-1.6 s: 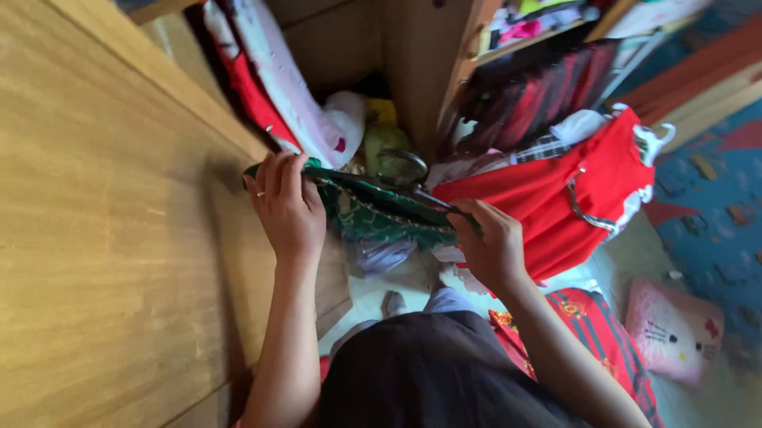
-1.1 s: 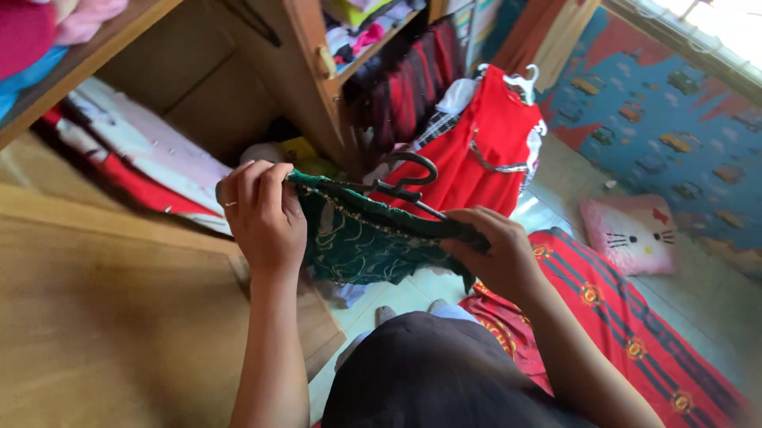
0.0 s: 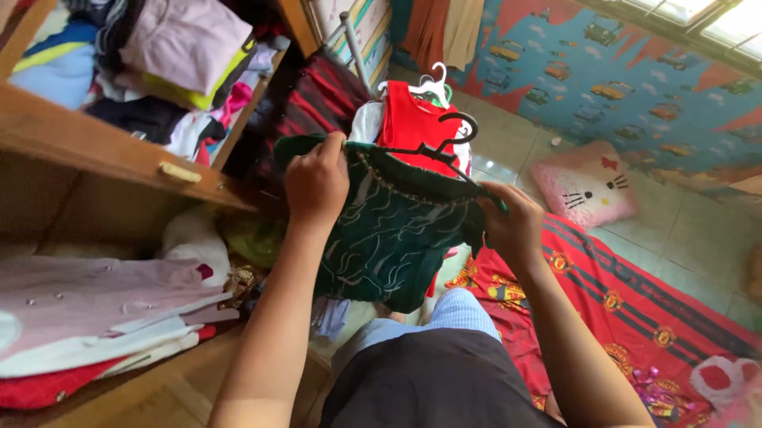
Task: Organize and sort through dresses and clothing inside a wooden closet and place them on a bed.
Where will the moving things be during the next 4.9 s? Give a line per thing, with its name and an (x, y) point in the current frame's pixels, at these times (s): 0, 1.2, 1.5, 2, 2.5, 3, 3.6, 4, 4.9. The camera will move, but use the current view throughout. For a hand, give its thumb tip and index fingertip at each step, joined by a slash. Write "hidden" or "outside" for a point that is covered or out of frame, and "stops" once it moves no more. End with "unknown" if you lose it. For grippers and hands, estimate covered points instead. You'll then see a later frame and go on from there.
green beaded dress on a hanger: (387, 232) (393, 160) (393, 165) (374, 175) (374, 175) (374, 175) (386, 183) (395, 185) (403, 174)
bunch of dresses on hangers with a red dress in front: (417, 125) (417, 125) (417, 125) (417, 125) (417, 125) (417, 125) (402, 168) (401, 173) (406, 166)
left hand: (339, 148)/(341, 139) (394, 140)/(384, 115) (393, 143)/(384, 119) (380, 194)/(366, 171) (376, 221)/(359, 199) (364, 196)/(341, 176) (366, 174)/(349, 168) (367, 172)/(352, 166) (373, 175)/(368, 173)
right hand: (481, 199)/(483, 183) (413, 150)/(422, 123) (406, 162)/(410, 140) (385, 191)/(383, 165) (385, 194)/(386, 169) (392, 199)/(395, 177) (414, 198)/(416, 180) (429, 185)/(452, 153) (443, 161)/(443, 151)

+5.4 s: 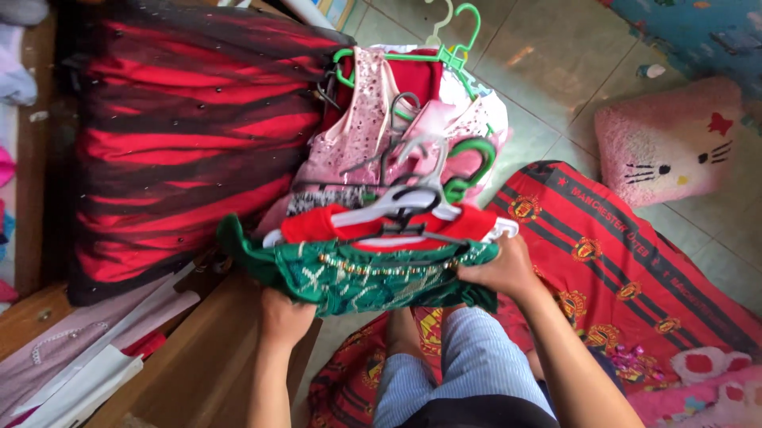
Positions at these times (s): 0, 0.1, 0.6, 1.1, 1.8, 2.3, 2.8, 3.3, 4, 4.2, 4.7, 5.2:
green beaded dress on a hanger: (375, 279) (370, 293) (358, 324) (373, 186) (359, 183) (359, 190) stops
bunch of dresses on hangers with a red dress in front: (391, 226) (376, 247) (348, 284) (432, 60) (414, 77) (375, 88) stops
left hand: (320, 283)/(313, 262) (313, 301)/(308, 282) (280, 331)/(277, 315) (331, 139)/(302, 117) (344, 193)/(307, 159) (335, 197)/(299, 163) (262, 262)/(230, 266) (220, 234)/(187, 245) (209, 219)/(198, 225) (205, 224)/(204, 220) (192, 250)/(197, 250) (180, 277)/(181, 276)
right hand: (458, 265)/(460, 237) (447, 283)/(448, 250) (441, 317)/(441, 285) (456, 135)/(486, 96) (362, 198)/(375, 154) (369, 225)/(382, 180) (318, 244)/(309, 199) (326, 234)/(334, 178) (331, 241)/(326, 200) (330, 241)/(326, 199) (321, 268)/(320, 227) (316, 273)/(310, 233)

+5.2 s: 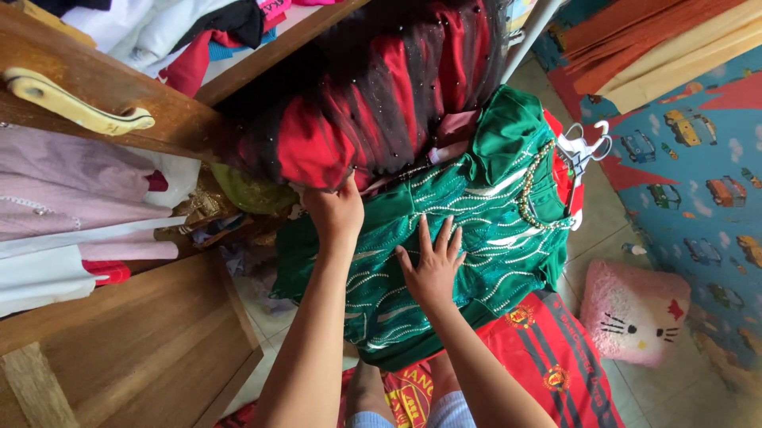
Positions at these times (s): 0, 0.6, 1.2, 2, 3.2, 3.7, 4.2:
pale pink dress with a white collar on a hanger: (71, 196) (71, 196) (71, 196) (71, 196) outside hidden hidden
left hand: (348, 164)/(342, 164) (349, 242)/(335, 226) outside/(196, 403) outside outside unknown
right hand: (397, 248)/(423, 215) (396, 260)/(421, 224) (327, 362)/(348, 316) outside outside outside outside

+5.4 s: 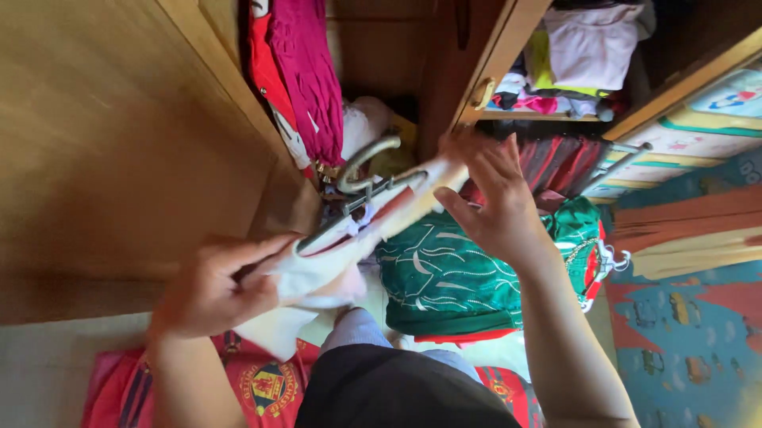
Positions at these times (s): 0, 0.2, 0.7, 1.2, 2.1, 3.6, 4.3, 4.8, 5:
pale pink dress with a white collar on a hanger: (357, 244) (368, 274) (415, 282) (454, 309) (570, 354) (551, 255) (540, 256) stops
left hand: (279, 275)/(288, 235) (269, 244)/(288, 206) (335, 203)/(341, 168) (385, 188)/(404, 167) (580, 253)/(604, 252) (559, 259)/(568, 236) (548, 258)/(559, 238) (518, 291)/(520, 263) (509, 291)/(511, 258)
right hand: (440, 189)/(456, 134) (465, 214)/(474, 192) (509, 255)/(527, 246) (564, 342)/(587, 342) (614, 406)/(616, 406) (579, 271)/(605, 267) (564, 275)/(581, 260) (543, 299)/(554, 282) (525, 299)/(539, 277)

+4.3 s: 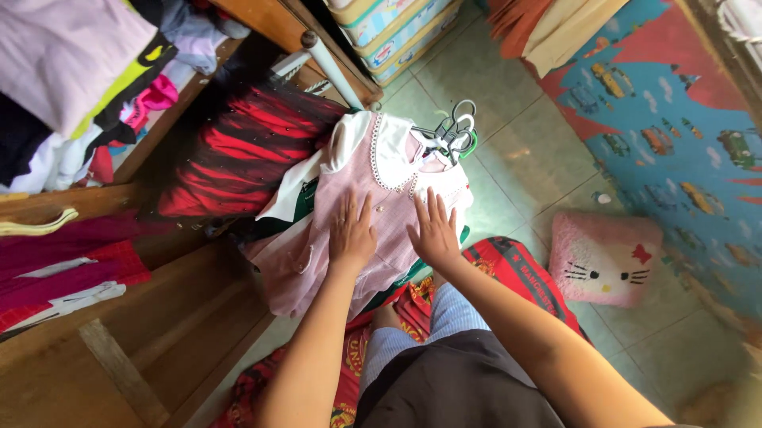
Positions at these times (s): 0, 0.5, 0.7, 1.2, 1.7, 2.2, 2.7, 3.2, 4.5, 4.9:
magenta ruffled dress on a hanger: (60, 256) (60, 256) (60, 256) (60, 256) (60, 256) (60, 256) (60, 256) (47, 219) (114, 285) (160, 319)
left hand: (373, 226)/(367, 192) (331, 333)/(310, 299) (280, 391)/(245, 360) outside outside outside outside outside outside outside
right hand: (407, 227)/(417, 193) (386, 295)/(388, 261) (339, 343)/(338, 306) outside outside outside outside outside outside outside

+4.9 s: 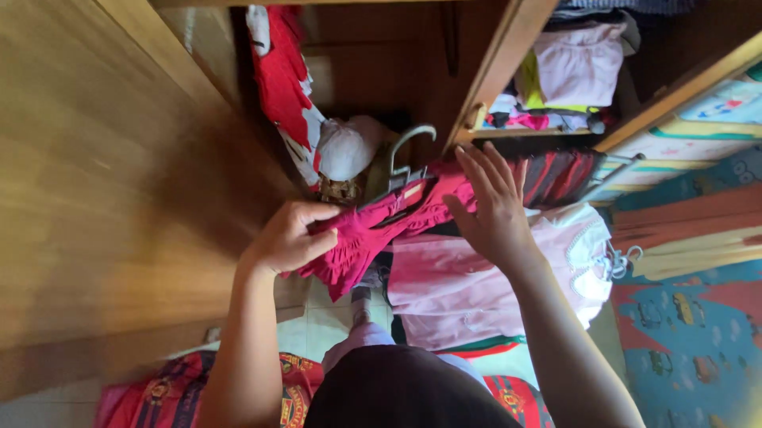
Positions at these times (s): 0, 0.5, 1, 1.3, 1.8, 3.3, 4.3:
magenta ruffled dress on a hanger: (381, 226) (413, 242) (420, 238) (430, 238) (415, 237) (410, 253) (471, 329)
left hand: (335, 236)/(350, 227) (365, 198)/(363, 182) (361, 177)/(364, 151) (392, 182)/(370, 131) (365, 148)/(373, 121) (381, 189)/(406, 153) (453, 226)/(486, 236)
right hand: (447, 198)/(462, 150) (506, 215)/(511, 203) (525, 225)/(537, 214) (525, 230)/(540, 216) (511, 232)/(529, 218) (487, 283)/(501, 276) outside/(572, 417)

